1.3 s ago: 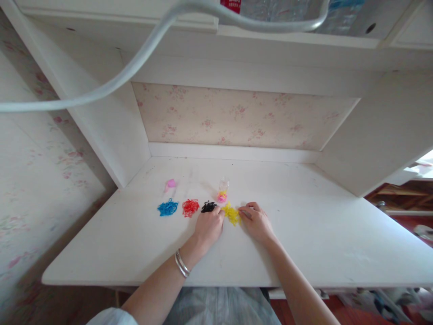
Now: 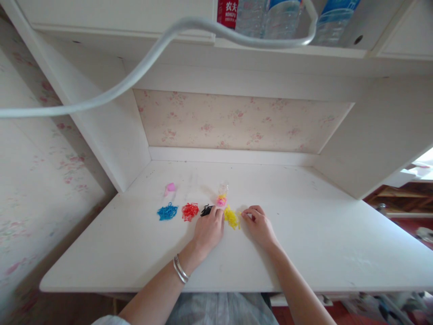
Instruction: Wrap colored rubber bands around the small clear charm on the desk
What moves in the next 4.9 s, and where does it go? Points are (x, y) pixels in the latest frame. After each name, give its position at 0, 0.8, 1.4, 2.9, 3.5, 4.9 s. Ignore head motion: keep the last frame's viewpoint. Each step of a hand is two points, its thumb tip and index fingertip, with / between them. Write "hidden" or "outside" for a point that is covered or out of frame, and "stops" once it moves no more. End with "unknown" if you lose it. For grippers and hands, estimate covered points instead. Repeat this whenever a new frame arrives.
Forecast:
small yellow rubber band: (241, 213) (241, 213) (241, 212) (224, 180) hidden hidden
small yellow rubber band: hidden hidden hidden hidden (222, 214) (222, 192)
left hand: (223, 217)/(223, 215) (223, 215)/(223, 213) (222, 215)/(223, 214) (225, 223)/(223, 224) (221, 220)/(222, 221) (221, 188)/(221, 190)
right hand: (244, 214)/(242, 215) (246, 213)/(243, 215) (245, 214)/(242, 212) (226, 181)/(224, 180) (242, 193)/(240, 195) (251, 218)/(248, 219)

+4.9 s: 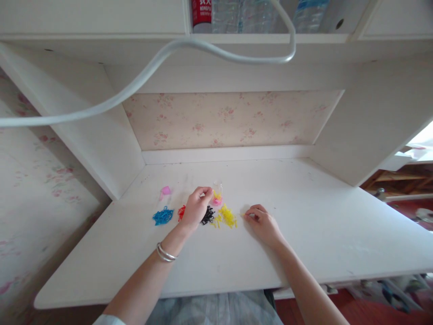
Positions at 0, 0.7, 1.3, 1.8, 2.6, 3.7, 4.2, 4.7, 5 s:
small yellow rubber band: (214, 192) (218, 179) hidden hidden hidden hidden hidden hidden hidden
small yellow rubber band: (243, 216) (243, 215) (244, 204) (219, 177) (214, 178) hidden hidden hidden hidden
small yellow rubber band: hidden hidden hidden hidden (213, 221) (216, 177) (217, 181) hidden hidden
small yellow rubber band: hidden hidden hidden hidden hidden hidden (216, 221) (224, 188) (218, 177)
left hand: (212, 188)/(214, 190) (216, 176)/(217, 178) (208, 211)/(210, 215) (210, 225)/(211, 227) (210, 222)/(212, 223) (213, 177)/(214, 179) (214, 179)/(216, 182) (212, 210)/(214, 216) (222, 229)/(216, 229)
right hand: (247, 215)/(245, 217) (248, 215)/(246, 217) (246, 203)/(245, 205) (224, 177)/(222, 178) (223, 179)/(218, 180) (217, 226)/(216, 226) (220, 226)/(217, 227) (227, 189)/(225, 189) (219, 176)/(219, 177)

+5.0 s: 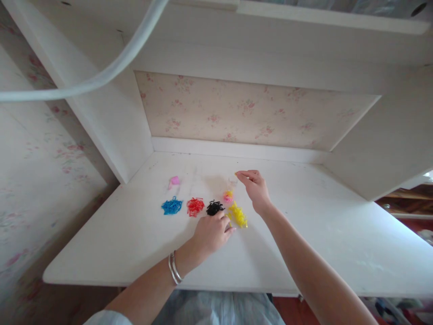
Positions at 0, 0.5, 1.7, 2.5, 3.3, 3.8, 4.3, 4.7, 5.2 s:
small yellow rubber band: hidden (231, 223) (232, 181) hidden hidden hidden hidden hidden hidden
small yellow rubber band: hidden hidden (247, 227) (249, 222) (247, 181) (236, 177) hidden hidden hidden
small yellow rubber band: hidden hidden hidden hidden hidden hidden hidden (228, 196) (235, 176)
left hand: (234, 228)/(227, 227) (231, 225)/(227, 229) (230, 179)/(231, 181) (230, 195)/(230, 198) (227, 219)/(226, 219) (226, 217)/(227, 219) (230, 215)/(229, 216) (227, 195)/(227, 199) (234, 172)/(234, 175)
right hand: (238, 173)/(236, 174) (234, 176)/(233, 176) (253, 229)/(250, 227) (253, 225)/(247, 225) (251, 181)/(246, 182) (238, 177)/(236, 179) (247, 184)/(244, 187) (253, 223)/(249, 219) (253, 225)/(248, 221)

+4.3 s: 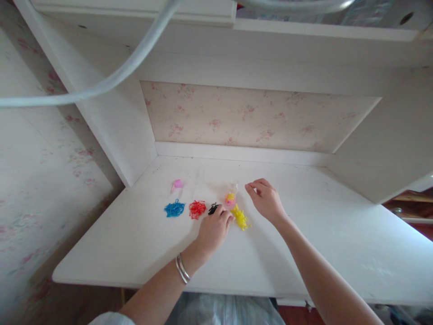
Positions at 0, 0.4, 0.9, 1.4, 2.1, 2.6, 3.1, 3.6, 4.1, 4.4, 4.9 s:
small yellow rubber band: hidden (229, 198) (236, 178) hidden hidden hidden hidden hidden hidden hidden hidden
small yellow rubber band: hidden hidden hidden (250, 224) (258, 214) (240, 175) hidden hidden hidden hidden hidden
small yellow rubber band: hidden hidden hidden hidden hidden hidden hidden (226, 207) (233, 179) (235, 180) hidden
left hand: (232, 217)/(231, 218) (228, 197)/(229, 201) (235, 175)/(235, 178) (231, 180)/(232, 183) (231, 221)/(230, 222) (231, 222)/(229, 224) (230, 221)/(229, 224) (226, 207)/(228, 209) (231, 178)/(231, 180) (234, 179)/(233, 180) (229, 182)/(230, 184)
right hand: (247, 186)/(245, 189) (255, 225)/(251, 221) (255, 227)/(250, 223) (255, 227)/(251, 227) (261, 214)/(257, 215) (242, 175)/(240, 176) (237, 178)/(235, 178) (246, 208)/(243, 210) (248, 227)/(243, 223) (248, 227)/(241, 225) (250, 223)/(244, 222)

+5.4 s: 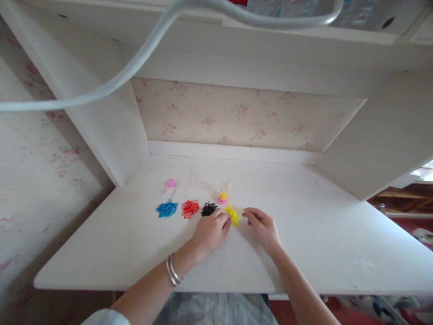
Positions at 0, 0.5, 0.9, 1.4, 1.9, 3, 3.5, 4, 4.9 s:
small yellow rubber band: (242, 214) (235, 180) (227, 180) hidden hidden hidden hidden hidden hidden
small yellow rubber band: hidden hidden hidden hidden hidden (226, 210) (228, 183) (228, 178) hidden
left hand: (229, 221)/(231, 221) (231, 228)/(230, 230) (231, 227)/(228, 230) (228, 225)/(228, 222) (226, 218)/(226, 213) (226, 215)/(226, 215) (226, 179)/(226, 183) (228, 174)/(228, 178) (235, 228)/(231, 222)
right hand: (246, 210)/(242, 211) (237, 180)/(235, 182) (229, 179)/(229, 180) (236, 187)/(235, 187) (240, 214)/(236, 215) (240, 215)/(236, 215) (239, 217)/(235, 218) (239, 217)/(234, 218) (240, 212)/(241, 213)

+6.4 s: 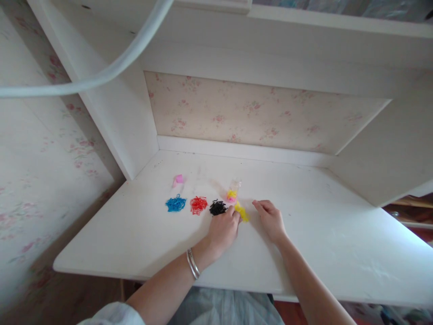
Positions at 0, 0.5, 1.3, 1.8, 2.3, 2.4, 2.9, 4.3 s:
small yellow rubber band: hidden hidden (238, 207) (237, 206) (238, 175) (237, 177) hidden hidden
small yellow rubber band: hidden hidden hidden (250, 212) (252, 211) (251, 211) (253, 209) (239, 177)
left hand: (240, 219)/(238, 220) (238, 214)/(238, 215) (236, 209)/(239, 210) (236, 207)/(237, 208) (235, 173)/(233, 173) (236, 174)/(234, 174) (236, 177)/(237, 178) (239, 221)/(237, 224)
right hand: (256, 200)/(253, 205) (257, 209)/(252, 215) (255, 219)/(247, 214) (254, 214)/(249, 215) (255, 212)/(250, 213) (255, 212)/(250, 213) (256, 211)/(251, 212) (243, 178)/(240, 178)

